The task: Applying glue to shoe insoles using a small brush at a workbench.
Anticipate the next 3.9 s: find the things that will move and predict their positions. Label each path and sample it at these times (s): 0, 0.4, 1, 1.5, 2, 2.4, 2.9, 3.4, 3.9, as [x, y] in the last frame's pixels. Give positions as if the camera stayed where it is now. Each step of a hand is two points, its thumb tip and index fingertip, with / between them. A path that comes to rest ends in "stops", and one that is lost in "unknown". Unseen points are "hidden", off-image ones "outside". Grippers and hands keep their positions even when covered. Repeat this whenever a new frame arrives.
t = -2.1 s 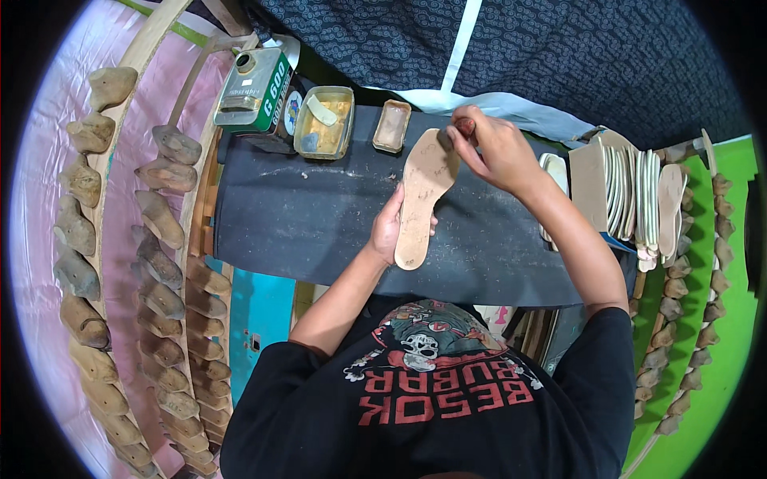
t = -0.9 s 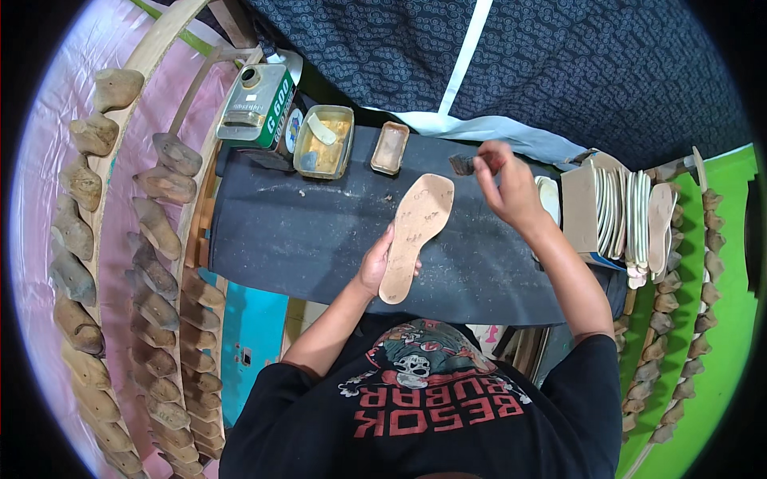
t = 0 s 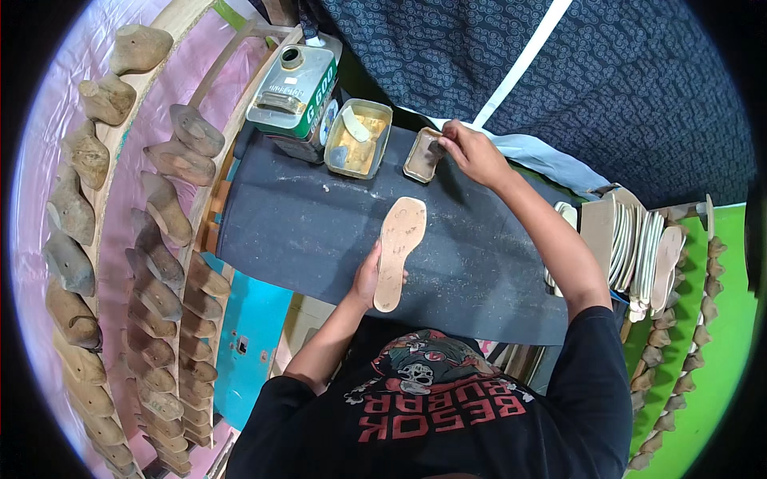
tan insole with dark print: [395, 253] [389, 235] [393, 228] [390, 229] [390, 227] [390, 227] [386, 228] [386, 227] [390, 235]
left hand: [375, 241]/[401, 245] [370, 223]/[395, 227] [374, 214]/[398, 220] [371, 215]/[394, 220] [372, 215]/[397, 218] [372, 214]/[396, 220] [368, 215]/[389, 217] [368, 212]/[388, 214] [372, 223]/[389, 219]
right hand: [444, 141]/[450, 136] [439, 136]/[443, 132] [432, 147]/[437, 146] [445, 132]/[447, 140] [440, 140]/[444, 143] [435, 139]/[441, 138] [432, 157]/[433, 152] [433, 147]/[437, 146] [444, 137]/[448, 140]

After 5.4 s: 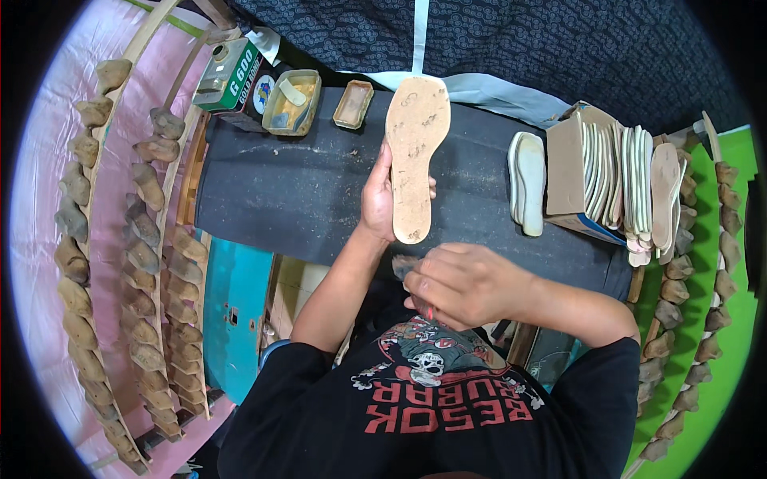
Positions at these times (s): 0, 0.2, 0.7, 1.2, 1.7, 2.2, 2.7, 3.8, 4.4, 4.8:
tan insole with dark print: [413, 159] [428, 168] [442, 176] [462, 172] [467, 161] [468, 176] [462, 204] [396, 190] [389, 195] [393, 212]
small red-handled glue brush: [417, 286] [470, 218] [502, 278] [479, 289] [479, 285] [488, 279] [498, 213] [395, 227] [399, 219] [418, 212]
left hand: [378, 146]/[415, 140] [395, 153]/[426, 140] [416, 161]/[438, 142] [439, 166]/[454, 143] [445, 157]/[461, 137] [447, 174]/[465, 158] [441, 199]/[451, 176] [365, 184]/[389, 170] [363, 187]/[388, 174] [368, 205]/[395, 199]
right hand: [420, 294]/[414, 280] [465, 227]/[466, 214] [495, 282]/[503, 265] [481, 296]/[481, 280] [479, 290]/[482, 278] [485, 286]/[488, 273] [496, 217]/[499, 205] [400, 230]/[393, 216] [407, 220]/[404, 203] [419, 214]/[419, 202]

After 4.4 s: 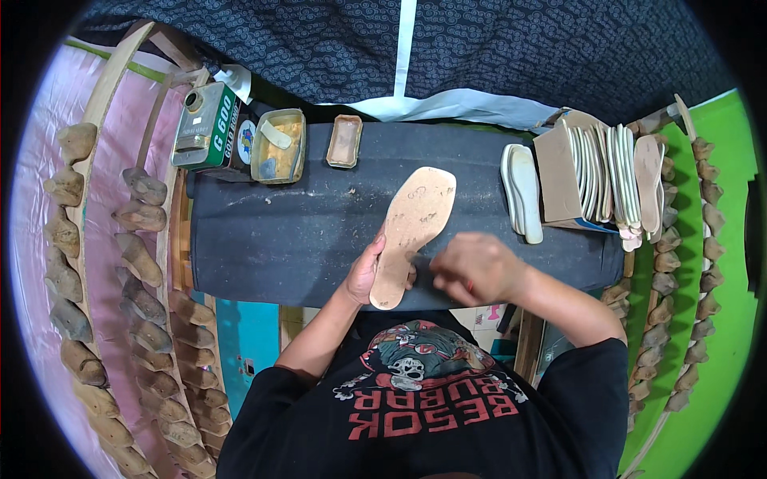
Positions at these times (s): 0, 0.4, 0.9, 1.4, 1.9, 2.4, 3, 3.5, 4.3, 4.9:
tan insole with dark print: [406, 236] [410, 250] [428, 263] [442, 266] [444, 290] [432, 283] [402, 272] [378, 258] [341, 241] [344, 244]
small red-handled glue brush: [437, 271] [450, 259] [502, 219] [513, 235] [514, 257] [502, 237] [454, 211] [447, 206] [353, 146] [345, 160]
left hand: [380, 233]/[400, 214] [386, 249]/[409, 236] [406, 260]/[429, 249] [423, 262]/[440, 250] [426, 287]/[440, 275] [412, 280]/[428, 265] [378, 270]/[400, 261] [356, 254]/[378, 243] [321, 243]/[341, 235] [325, 250]/[337, 230]
right hand: [443, 269]/[441, 255] [452, 260]/[453, 251] [501, 223]/[507, 214] [512, 247]/[520, 237] [513, 265]/[521, 256] [499, 243]/[504, 233] [451, 218]/[455, 209] [439, 215]/[447, 204] [353, 152]/[342, 139] [388, 161]/[381, 133]

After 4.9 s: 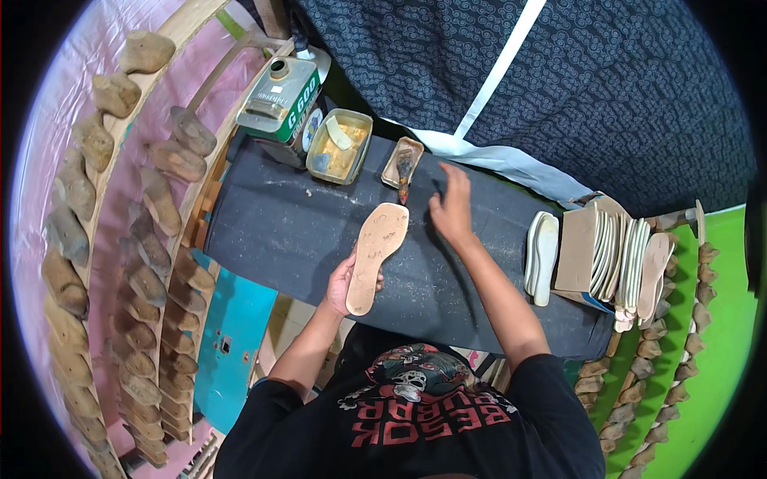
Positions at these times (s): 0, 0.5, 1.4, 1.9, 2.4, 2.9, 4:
tan insole with dark print: [373, 256] [429, 313] [405, 383] [321, 421] [304, 405] [299, 395] [296, 403]
left hand: [353, 256]/[369, 242] [412, 312]/[427, 297] [365, 407]/[373, 388] [302, 432]/[309, 427] [289, 418]/[294, 414] [283, 409]/[291, 402] [299, 398]/[306, 392]
right hand: [440, 194]/[443, 166] [474, 260]/[444, 267] [429, 344]/[419, 349] [330, 397]/[327, 391] [300, 387]/[304, 384] [295, 384]/[300, 368] [411, 388]/[406, 380]

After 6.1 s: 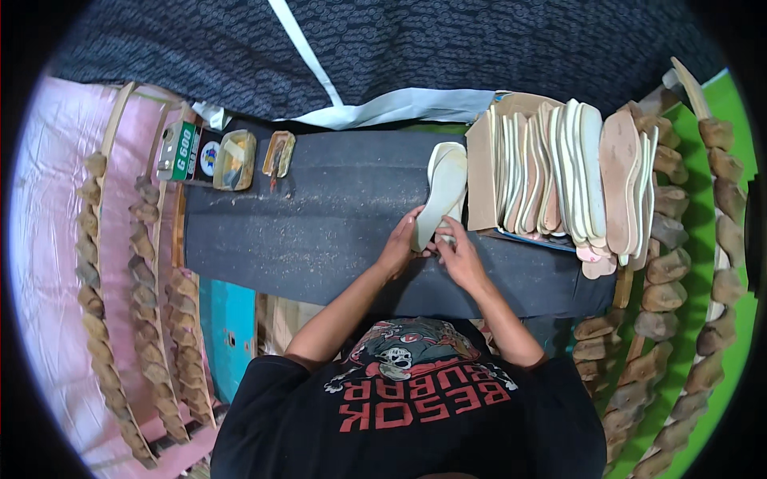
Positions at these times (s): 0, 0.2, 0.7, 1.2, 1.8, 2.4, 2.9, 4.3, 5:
small red-handled glue brush: [276, 168] [276, 168] [276, 168] [276, 168] [282, 151] [279, 145] [292, 178] [297, 251] [304, 233]
white insole with pink printed side: [440, 202] [444, 202] [399, 238] [311, 250] [289, 247] [288, 240] [294, 229] [317, 236] [318, 236]
left hand: [413, 214]/[427, 209] [416, 239]/[421, 224] [362, 227]/[398, 228] [302, 233]/[329, 234] [278, 238]/[299, 231] [276, 232]/[299, 225] [278, 223]/[309, 219] [298, 224]/[328, 238] [302, 225]/[331, 240]
right hand: [439, 238]/[447, 217] [438, 217]/[457, 195] [435, 195]/[415, 176] [336, 175]/[342, 160] [285, 159]/[279, 149] [273, 146]/[279, 143] [293, 176]/[299, 171] [303, 251]/[301, 238] [309, 235]/[309, 223]

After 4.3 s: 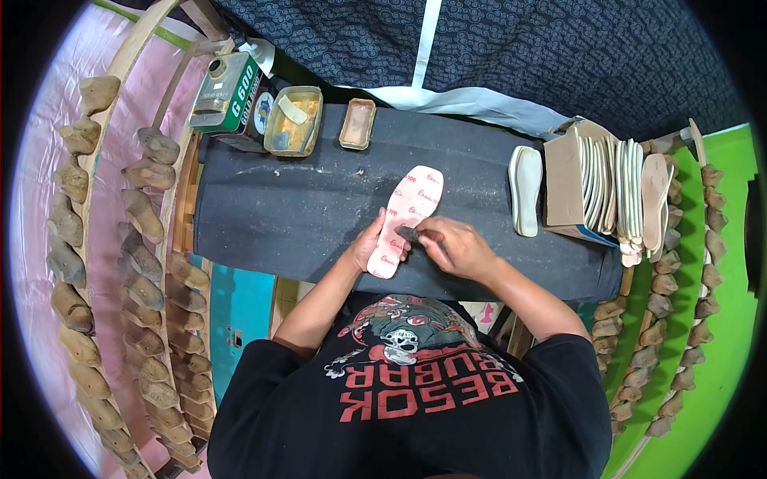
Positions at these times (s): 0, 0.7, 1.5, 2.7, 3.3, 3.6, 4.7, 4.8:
small red-handled glue brush: [422, 237] [438, 217] [458, 191] [431, 225] [416, 258] [428, 238] [419, 251] [421, 250]
white insole with pink printed side: [403, 222] [408, 222] [416, 219] [424, 195] [421, 192] [418, 183] stops
left hand: [378, 207]/[411, 224] [385, 208]/[417, 227] [397, 208]/[425, 218] [405, 188]/[425, 180] [403, 183]/[423, 177] [399, 176]/[418, 169] [396, 178]/[428, 182] [398, 180]/[429, 184]
right hand: [426, 237]/[425, 223] [439, 219]/[443, 207] [454, 203]/[457, 191] [429, 236]/[431, 222] [406, 264]/[408, 251] [431, 236]/[432, 227] [419, 259]/[417, 243] [420, 256]/[421, 243]

